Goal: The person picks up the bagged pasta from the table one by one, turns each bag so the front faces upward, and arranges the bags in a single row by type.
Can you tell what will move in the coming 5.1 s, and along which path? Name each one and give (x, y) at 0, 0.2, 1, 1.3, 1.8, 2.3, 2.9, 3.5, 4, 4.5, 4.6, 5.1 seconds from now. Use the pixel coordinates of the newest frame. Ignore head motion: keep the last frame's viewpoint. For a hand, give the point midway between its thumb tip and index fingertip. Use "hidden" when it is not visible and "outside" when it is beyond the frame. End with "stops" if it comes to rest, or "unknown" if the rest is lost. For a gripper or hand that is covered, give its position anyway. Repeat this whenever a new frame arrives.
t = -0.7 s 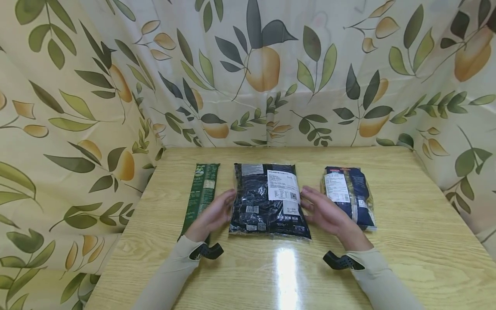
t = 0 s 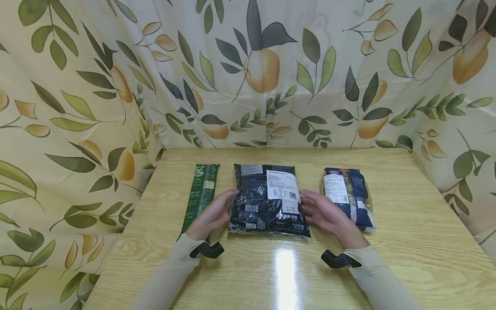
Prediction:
large black bag of penne pasta: (268, 200) (267, 199) (267, 200) (267, 200) (266, 200) (268, 199) (276, 198) (281, 197) (286, 196) (292, 195) (293, 196) (297, 195)
left hand: (246, 192) (244, 190) (243, 187) (243, 187) (240, 187) (244, 186) (252, 187) (258, 188) (261, 188) (266, 189) (268, 189) (273, 189)
right hand: (308, 191) (304, 192) (301, 195) (303, 194) (304, 193) (306, 192) (312, 191) (318, 189) (322, 186) (327, 185) (328, 184) (331, 182)

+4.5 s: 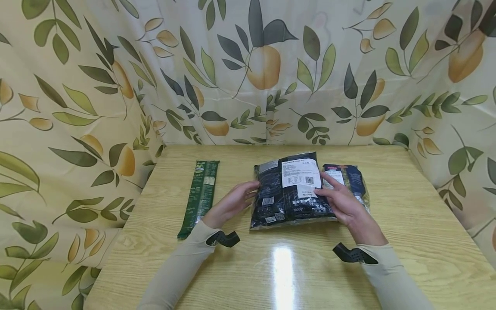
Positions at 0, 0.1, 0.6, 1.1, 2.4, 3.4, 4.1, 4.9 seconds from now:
large black bag of penne pasta: (291, 191) (293, 191) (297, 190) (302, 189) (290, 181) (274, 178) (266, 178) (259, 178)
left hand: (266, 185) (268, 185) (272, 185) (280, 186) (278, 185) (266, 176) (257, 168) (254, 169)
right hand: (326, 181) (327, 180) (330, 178) (335, 175) (313, 166) (289, 165) (274, 170) (287, 170)

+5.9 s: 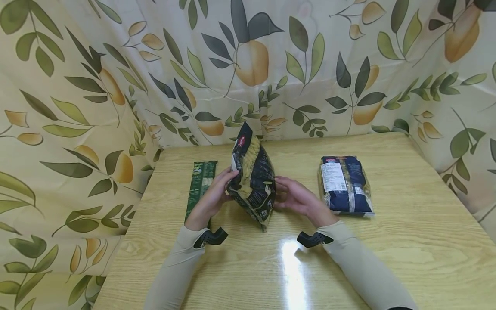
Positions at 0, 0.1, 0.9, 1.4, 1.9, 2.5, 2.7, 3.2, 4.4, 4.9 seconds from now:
large black bag of penne pasta: (253, 177) (253, 178) (250, 180) (247, 183) (255, 185) (256, 187) (256, 188) (257, 188) (262, 189) (263, 188)
left hand: (246, 168) (246, 167) (244, 173) (243, 180) (251, 187) (252, 188) (251, 187) (248, 187) (252, 190) (255, 193)
right hand: (282, 178) (281, 178) (281, 180) (281, 183) (289, 183) (289, 185) (290, 184) (291, 179) (299, 176) (300, 176)

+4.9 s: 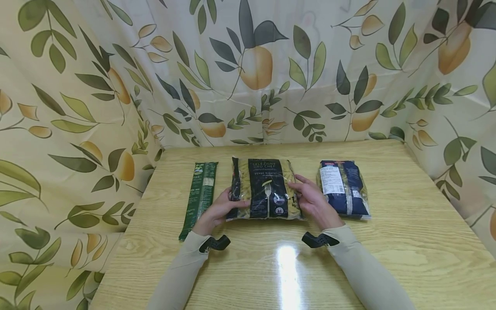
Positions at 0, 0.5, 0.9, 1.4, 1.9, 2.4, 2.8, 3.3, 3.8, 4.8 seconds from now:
left hand: (255, 194) (254, 194) (253, 194) (250, 194) (246, 188) (250, 171) (265, 162) (285, 158) (305, 163) (328, 188)
right hand: (300, 178) (301, 180) (302, 181) (303, 181) (311, 175) (324, 156) (342, 147) (362, 143) (369, 146) (374, 165)

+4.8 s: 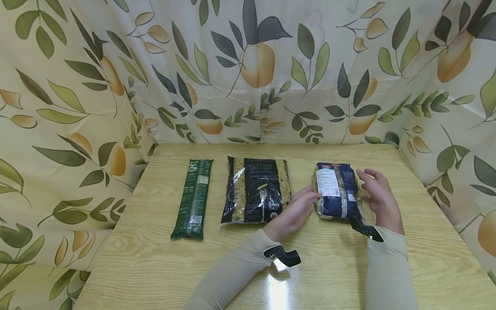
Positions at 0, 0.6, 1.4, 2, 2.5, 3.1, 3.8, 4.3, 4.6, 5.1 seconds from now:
left hand: (325, 191) (330, 199) (330, 199) (332, 199) (331, 199) (331, 197) (330, 196) (332, 198) stops
right hand: (370, 169) (368, 173) (367, 175) (357, 175) (357, 174) (356, 174) (355, 175) (357, 175) (359, 175) (362, 172)

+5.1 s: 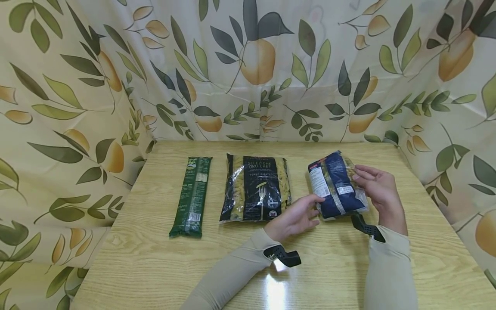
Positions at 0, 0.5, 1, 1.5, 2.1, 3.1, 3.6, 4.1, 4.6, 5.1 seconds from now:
small blue bag of pasta: (336, 186) (338, 185) (340, 186) (339, 185) (330, 184) (318, 185) (317, 185) (314, 186) stops
right hand: (362, 171) (362, 170) (363, 168) (360, 165) (343, 166) (337, 171) (341, 175) (341, 174) (336, 176) (335, 177)

